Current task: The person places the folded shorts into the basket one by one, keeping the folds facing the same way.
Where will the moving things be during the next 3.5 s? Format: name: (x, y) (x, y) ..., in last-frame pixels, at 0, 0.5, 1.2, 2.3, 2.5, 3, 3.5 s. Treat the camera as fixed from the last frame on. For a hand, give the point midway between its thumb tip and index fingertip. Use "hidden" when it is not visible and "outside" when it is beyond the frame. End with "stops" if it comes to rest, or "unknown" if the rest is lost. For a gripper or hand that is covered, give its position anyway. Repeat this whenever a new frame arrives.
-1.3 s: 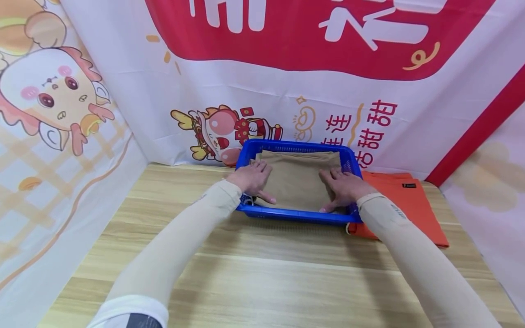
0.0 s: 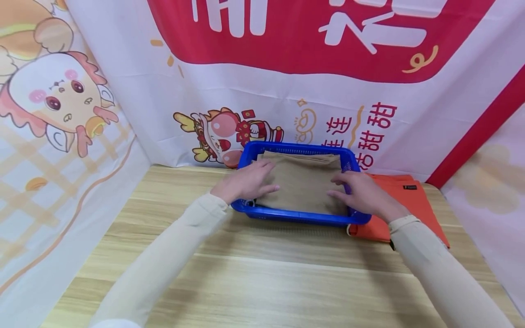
folded orange shorts with white drawstring: (405, 204) (405, 204) (405, 204) (405, 204) (405, 204) (406, 212) (407, 223)
left hand: (274, 175) (294, 200) (330, 245) (348, 244) (348, 242) (350, 238) (354, 240)
right hand: (325, 188) (339, 198) (375, 205) (428, 211) (425, 210) unknown

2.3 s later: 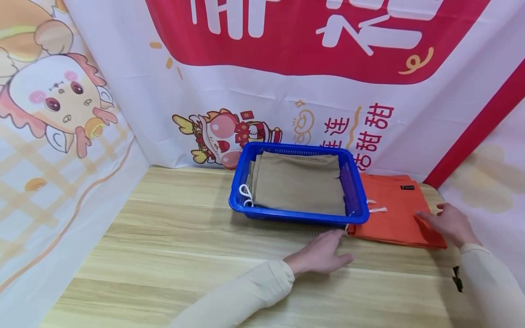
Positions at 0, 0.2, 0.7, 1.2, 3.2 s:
folded orange shorts with white drawstring: (394, 210) (394, 210) (397, 215) (402, 220) (420, 245)
left hand: (346, 244) (347, 242) (348, 238) (353, 240) (373, 241)

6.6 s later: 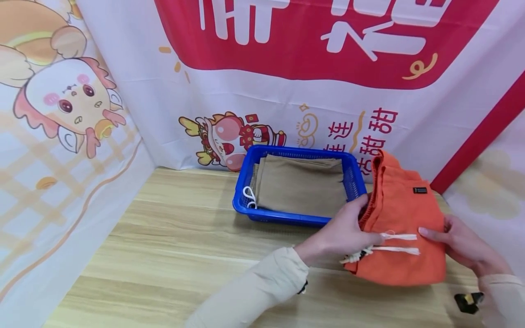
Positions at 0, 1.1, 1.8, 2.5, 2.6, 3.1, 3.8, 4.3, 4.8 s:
folded orange shorts with white drawstring: (404, 221) (348, 185) (322, 182) (307, 172) (307, 173) (305, 180) (302, 183) stops
left hand: (380, 217) (310, 183) (286, 169) (273, 157) (273, 158) (275, 164) (264, 171) (268, 157) (273, 180)
right hand: (413, 227) (377, 179) (349, 169) (335, 162) (334, 164) (334, 174) (338, 184) (332, 177) (315, 185)

